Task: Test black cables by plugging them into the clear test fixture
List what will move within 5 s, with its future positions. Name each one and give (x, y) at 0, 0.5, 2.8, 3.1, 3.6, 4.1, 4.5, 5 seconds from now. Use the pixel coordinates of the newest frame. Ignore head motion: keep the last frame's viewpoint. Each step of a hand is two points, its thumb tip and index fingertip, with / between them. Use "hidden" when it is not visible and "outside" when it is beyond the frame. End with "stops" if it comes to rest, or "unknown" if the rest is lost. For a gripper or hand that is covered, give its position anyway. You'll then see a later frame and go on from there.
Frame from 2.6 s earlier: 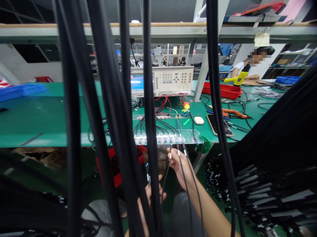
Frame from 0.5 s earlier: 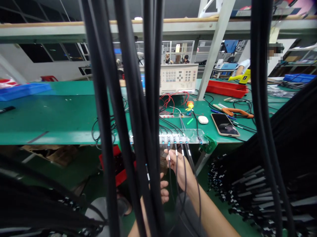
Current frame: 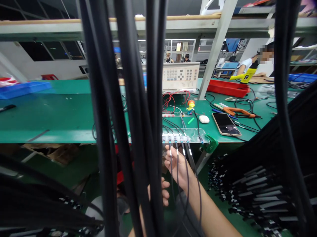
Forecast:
bundle of black cables: (152, 183) (151, 179) (150, 179) (150, 180) (148, 180) (147, 180) (145, 180) (144, 179)
black cable with blue connector: hidden hidden hidden hidden hidden (156, 163) (156, 159) (156, 154)
left hand: (162, 182)/(163, 179) (161, 181)/(161, 181) (157, 179)/(160, 178) (157, 179)/(159, 178) (156, 180)/(158, 181) (154, 180)/(156, 179) (153, 180)/(155, 178) (149, 179)/(154, 178)

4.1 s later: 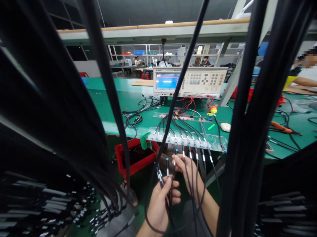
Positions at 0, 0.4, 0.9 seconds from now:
black cable with blue connector: (175, 162) (175, 158) (176, 154)
right hand: (176, 156)/(173, 160) (175, 152)/(174, 156) (178, 147)/(173, 149)

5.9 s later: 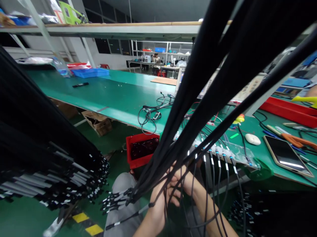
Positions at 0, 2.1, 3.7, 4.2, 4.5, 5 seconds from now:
bundle of black cables: (166, 178) (112, 173) (235, 227) (223, 225) (210, 205) (219, 205)
left hand: (171, 177)/(176, 179) (116, 178)/(123, 179) unknown
right hand: (164, 170)/(168, 172) (239, 168)/(226, 119) (228, 219)/(231, 224) (208, 223)/(200, 217) unknown

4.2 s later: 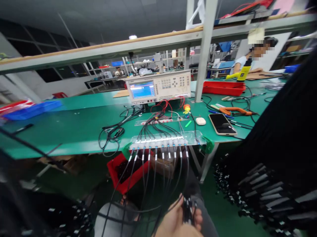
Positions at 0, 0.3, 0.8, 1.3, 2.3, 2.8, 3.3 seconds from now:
bundle of black cables: (188, 211) (178, 198) (186, 193) (182, 186) (177, 182) (173, 182) (174, 183)
black cable with grey sleeve: hidden hidden (193, 184) (197, 171) (202, 152) stops
left hand: (188, 192)/(203, 220) (182, 196)/(186, 203) (195, 204)/(194, 202) (185, 187)/(190, 197) (182, 180)/(186, 192) (181, 182)/(185, 193) (180, 186)/(186, 194)

